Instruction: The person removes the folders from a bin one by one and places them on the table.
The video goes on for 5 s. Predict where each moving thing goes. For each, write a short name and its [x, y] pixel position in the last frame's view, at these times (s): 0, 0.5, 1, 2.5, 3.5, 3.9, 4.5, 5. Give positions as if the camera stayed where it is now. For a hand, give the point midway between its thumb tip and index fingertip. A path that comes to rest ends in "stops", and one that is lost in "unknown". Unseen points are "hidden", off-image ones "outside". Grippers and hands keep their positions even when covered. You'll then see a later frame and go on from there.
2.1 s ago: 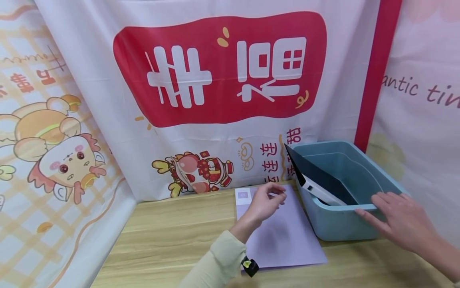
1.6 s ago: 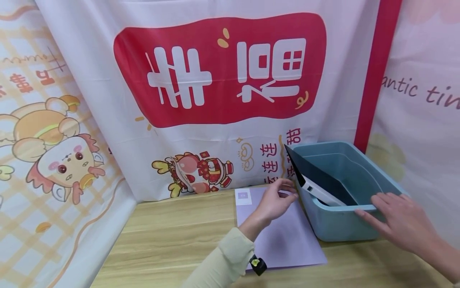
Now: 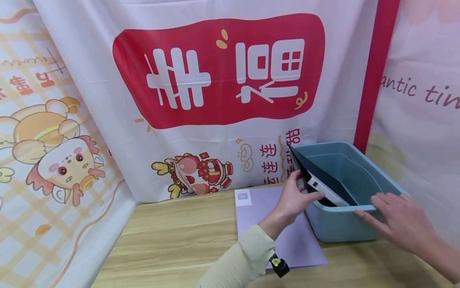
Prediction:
black folder with white spine label: [326, 183] [327, 180] [330, 179] [331, 174] [331, 173] [328, 171] [327, 169] [327, 167]
left hand: [309, 180] [313, 174] [320, 169] [333, 170] [325, 173] [321, 172] [315, 171] [313, 172]

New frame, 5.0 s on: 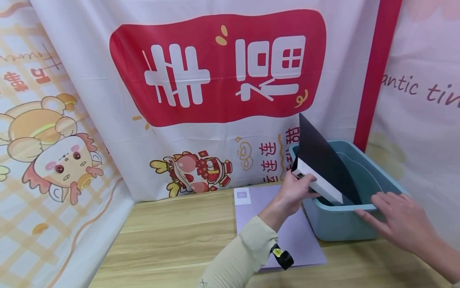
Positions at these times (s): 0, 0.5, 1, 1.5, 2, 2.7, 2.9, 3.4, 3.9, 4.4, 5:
black folder with white spine label: [327, 166] [326, 163] [325, 162] [325, 162] [325, 160] [319, 158] [317, 156] [311, 156] [305, 154] [297, 152] [288, 154]
left hand: [313, 172] [308, 169] [307, 170] [307, 170] [305, 171] [292, 167] [289, 166] [280, 162] [271, 160] [262, 155] [247, 153]

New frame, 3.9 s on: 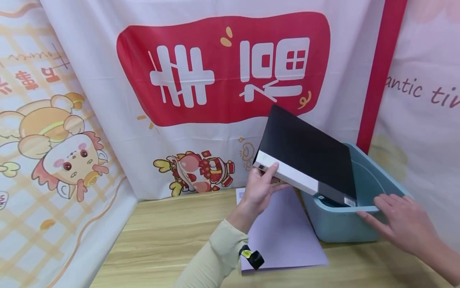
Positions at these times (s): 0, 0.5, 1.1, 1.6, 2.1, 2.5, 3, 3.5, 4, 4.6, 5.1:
black folder with white spine label: [307, 155] [300, 153] [290, 155] [285, 155] [281, 155] [279, 156] [277, 157] [274, 161] [271, 165] [268, 170] [265, 172]
left hand: [273, 160] [264, 156] [250, 154] [243, 154] [239, 154] [235, 154] [231, 153] [227, 155] [224, 158] [218, 162] [213, 164]

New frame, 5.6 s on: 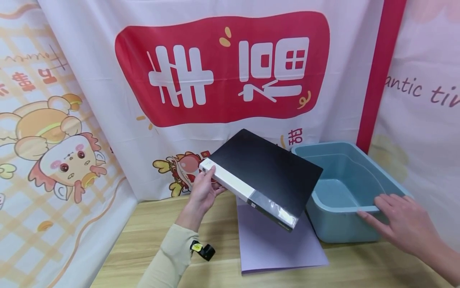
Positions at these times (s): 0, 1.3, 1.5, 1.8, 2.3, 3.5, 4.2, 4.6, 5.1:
black folder with white spine label: [262, 174] [255, 181] [254, 182] [252, 184] [246, 188] [226, 210] [216, 222] [210, 231] [203, 240]
left hand: [211, 166] [203, 170] [202, 170] [200, 172] [195, 173] [180, 188] [169, 200] [166, 208] [163, 219]

